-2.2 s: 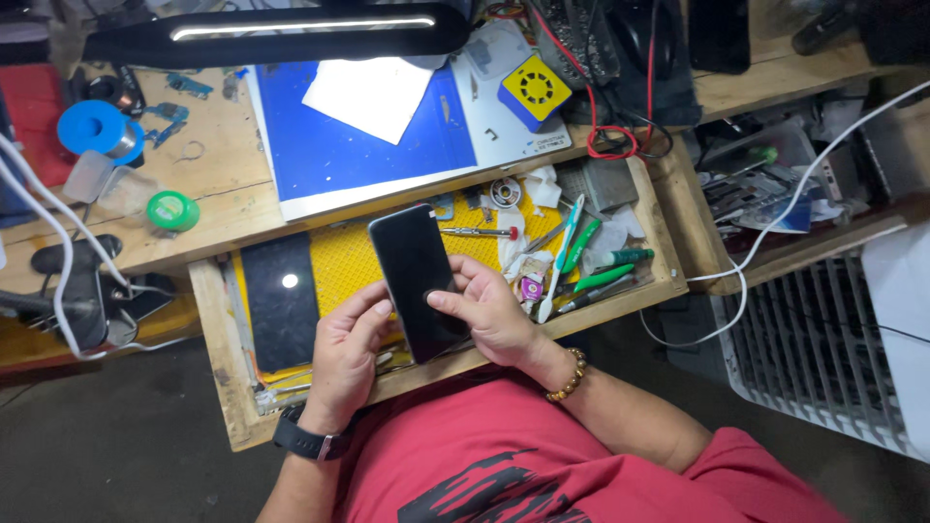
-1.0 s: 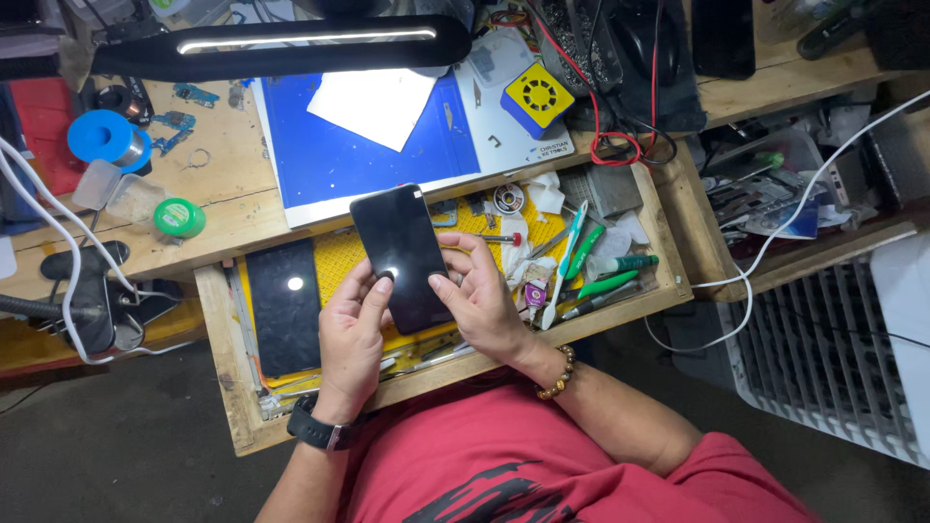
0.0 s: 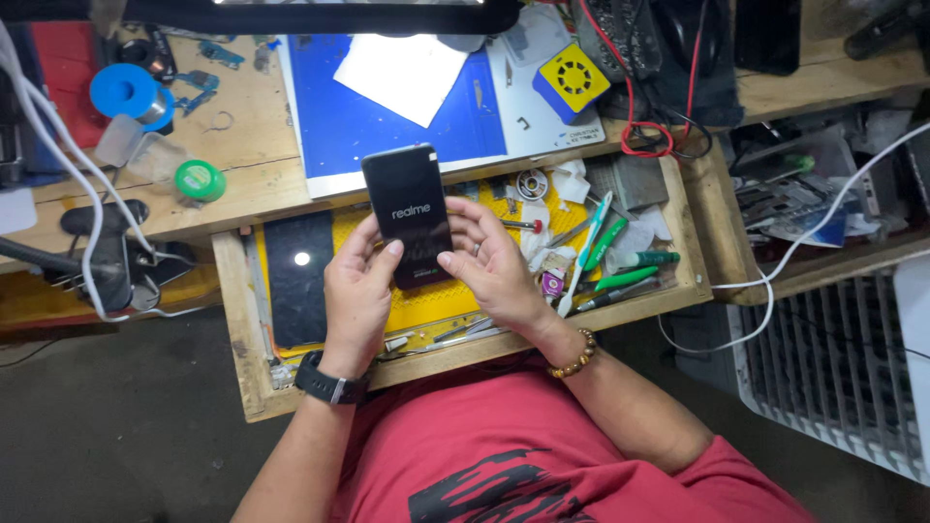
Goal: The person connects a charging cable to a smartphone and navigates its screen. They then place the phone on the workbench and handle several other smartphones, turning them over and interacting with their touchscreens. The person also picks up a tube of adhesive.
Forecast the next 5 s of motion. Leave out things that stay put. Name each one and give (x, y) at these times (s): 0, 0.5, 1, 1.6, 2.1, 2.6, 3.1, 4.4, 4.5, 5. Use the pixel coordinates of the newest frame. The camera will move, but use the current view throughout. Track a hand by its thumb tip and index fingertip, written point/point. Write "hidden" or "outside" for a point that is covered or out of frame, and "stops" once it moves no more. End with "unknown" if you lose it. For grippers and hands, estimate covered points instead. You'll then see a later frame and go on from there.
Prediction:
black Oppo smartphone: (301, 280) (301, 280) (301, 280) (305, 271) (317, 295) (324, 306) (360, 307) (399, 288) stops
gray phone back cover: hidden hidden hidden hidden hidden hidden hidden (519, 239) (514, 244) (495, 252)
left hand: (400, 245)/(394, 208) (396, 229)/(379, 207) (380, 246)/(342, 219) (345, 286)/(268, 257) (352, 313)/(276, 289) (348, 317)/(293, 295) (378, 349)/(342, 272) (401, 304)/(406, 264) stops
right hand: (442, 257)/(443, 202) (436, 245)/(438, 189) (447, 251)/(458, 192) (451, 318)/(451, 278) (448, 320)/(443, 280) (385, 364)/(371, 316) (391, 400)/(375, 303) (529, 269)/(545, 223) (522, 276)/(542, 223) (471, 287)/(474, 279)

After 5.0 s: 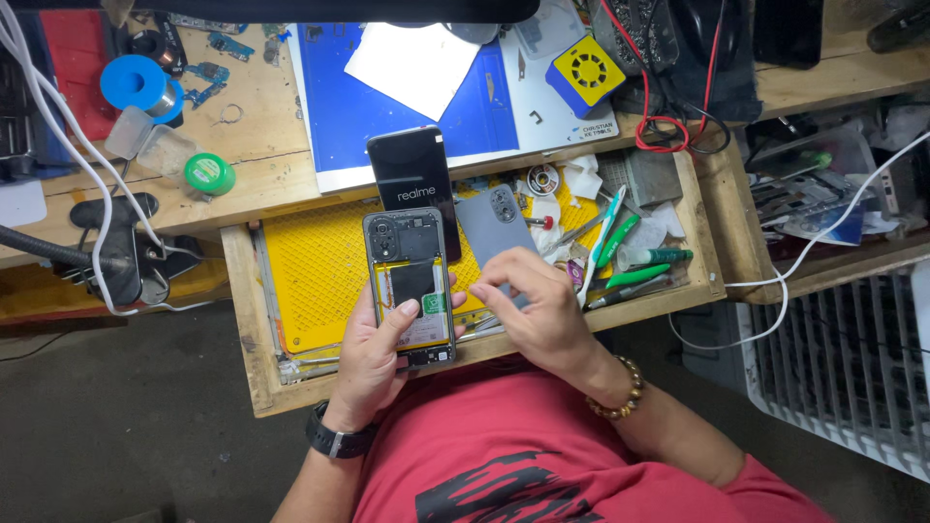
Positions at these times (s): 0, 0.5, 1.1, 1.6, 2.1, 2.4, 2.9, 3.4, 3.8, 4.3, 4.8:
black Oppo smartphone: (410, 286) (419, 295) (430, 299) (430, 300) (418, 304) (401, 296) (407, 289) stops
left hand: (411, 301)/(418, 265) (419, 306)/(428, 269) (422, 309)/(436, 276) (404, 302)/(440, 274) (432, 330)/(393, 255) (408, 312)/(369, 260) (374, 298)/(382, 261) (375, 300)/(380, 267) stops
right hand: (480, 284)/(483, 275) (439, 255)/(463, 241) (442, 276)/(447, 245) (452, 263)/(449, 243) (445, 353)/(452, 285) (442, 342)/(440, 290) (452, 318)/(444, 276) (455, 312)/(448, 273) stops

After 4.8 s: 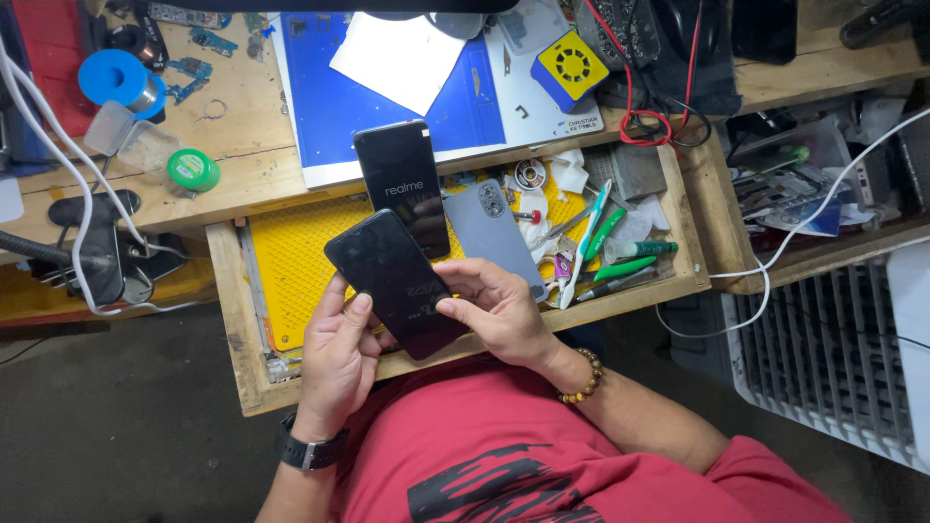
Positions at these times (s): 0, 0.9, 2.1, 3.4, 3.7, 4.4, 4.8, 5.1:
black Oppo smartphone: (397, 283) (402, 283) (402, 284) (401, 282) (400, 283) (296, 214) (315, 210) (321, 211)
left hand: (363, 301)/(364, 263) (368, 300)/(372, 264) (368, 298)/(375, 268) (367, 296)/(372, 265) (367, 296)/(375, 267) (263, 215)/(266, 178) (285, 210)/(284, 177) (290, 208)/(274, 165)

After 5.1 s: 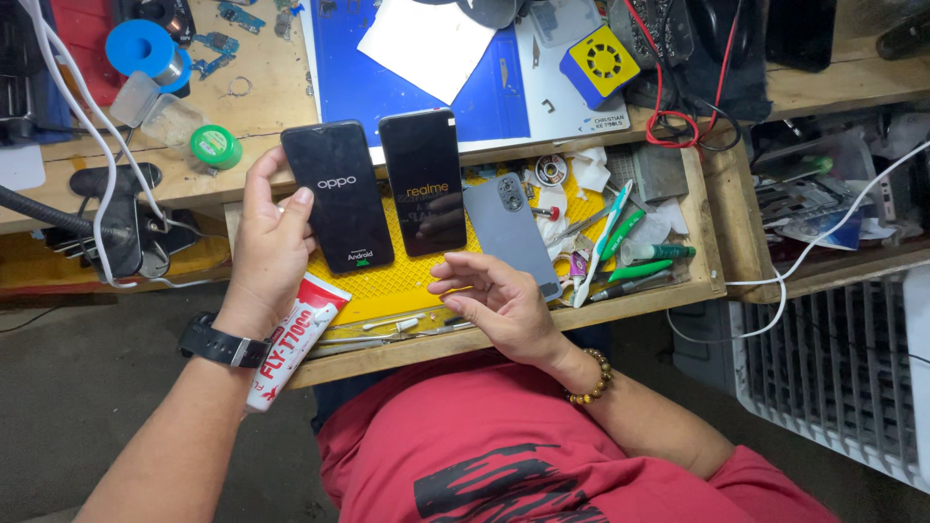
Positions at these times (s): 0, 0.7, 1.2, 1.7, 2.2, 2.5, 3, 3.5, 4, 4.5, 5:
black Realme smartphone: (423, 182) (423, 182) (423, 182) (422, 183) (432, 171) (456, 127) (467, 95) (460, 89) (457, 103) (436, 150) (430, 174)
left hand: (307, 192)/(292, 147) (264, 257)/(222, 223) (414, 309)/(408, 306) (423, 315)/(414, 308) stops
right hand: (455, 303)/(447, 258) (451, 304)/(440, 272) (473, 242)/(470, 220) (440, 207)/(435, 178) (451, 195)/(442, 168) (474, 142)/(463, 119) (483, 101)/(475, 68) (458, 140)/(486, 47) (447, 165)/(494, 62) (414, 203)/(481, 125) (408, 213)/(467, 156)

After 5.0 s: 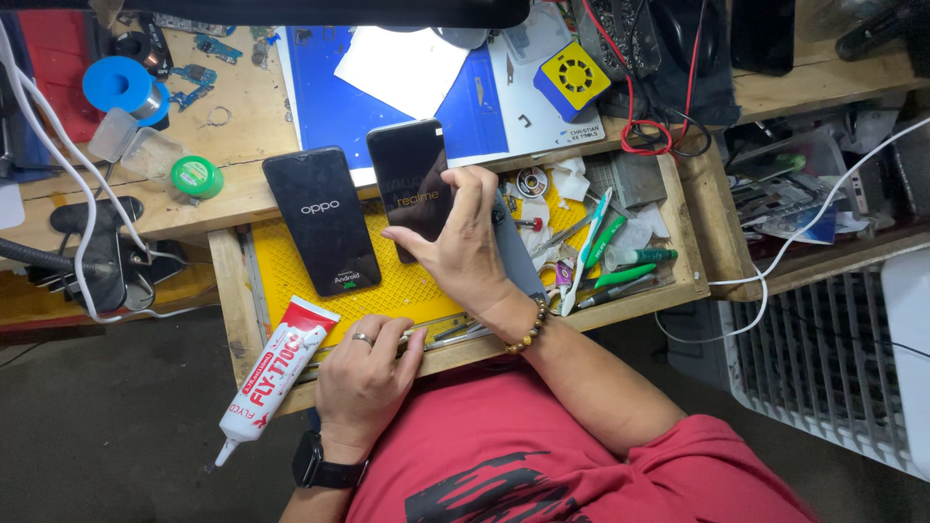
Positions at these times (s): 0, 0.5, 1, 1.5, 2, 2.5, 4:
gray phone back cover: (516, 254) (497, 248) (516, 231) (506, 242) (533, 253) (440, 300) (443, 290)
left hand: (420, 332)/(406, 328) (421, 333)/(407, 329) (425, 333)/(408, 332) (423, 331)/(408, 330) (410, 329)/(399, 309) (417, 339)/(398, 301) (430, 331)/(417, 305)
right hand: (394, 230)/(449, 171) (489, 295)/(523, 237) (515, 270)/(548, 230) (504, 283)/(535, 229) (574, 246)/(571, 230) (458, 273)/(457, 267) (459, 274)/(456, 266)

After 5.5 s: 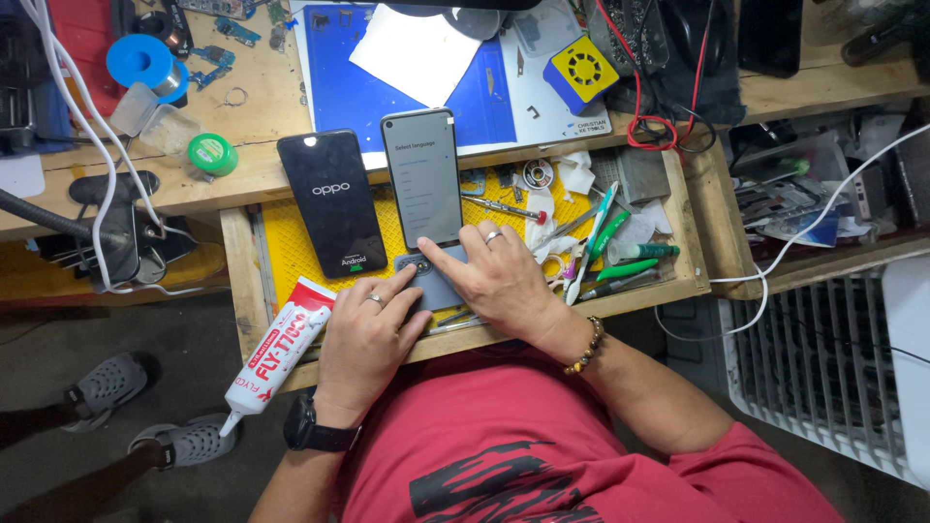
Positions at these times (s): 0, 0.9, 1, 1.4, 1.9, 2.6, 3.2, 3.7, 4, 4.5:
right hand: (453, 271)/(421, 238) (448, 286)/(440, 240) (444, 287)/(438, 237) (428, 276)/(421, 221) (434, 277)/(436, 220) (450, 286)/(450, 230) (451, 292)/(453, 244) (450, 293)/(454, 246) (450, 298)/(455, 252) (451, 292)/(454, 234)

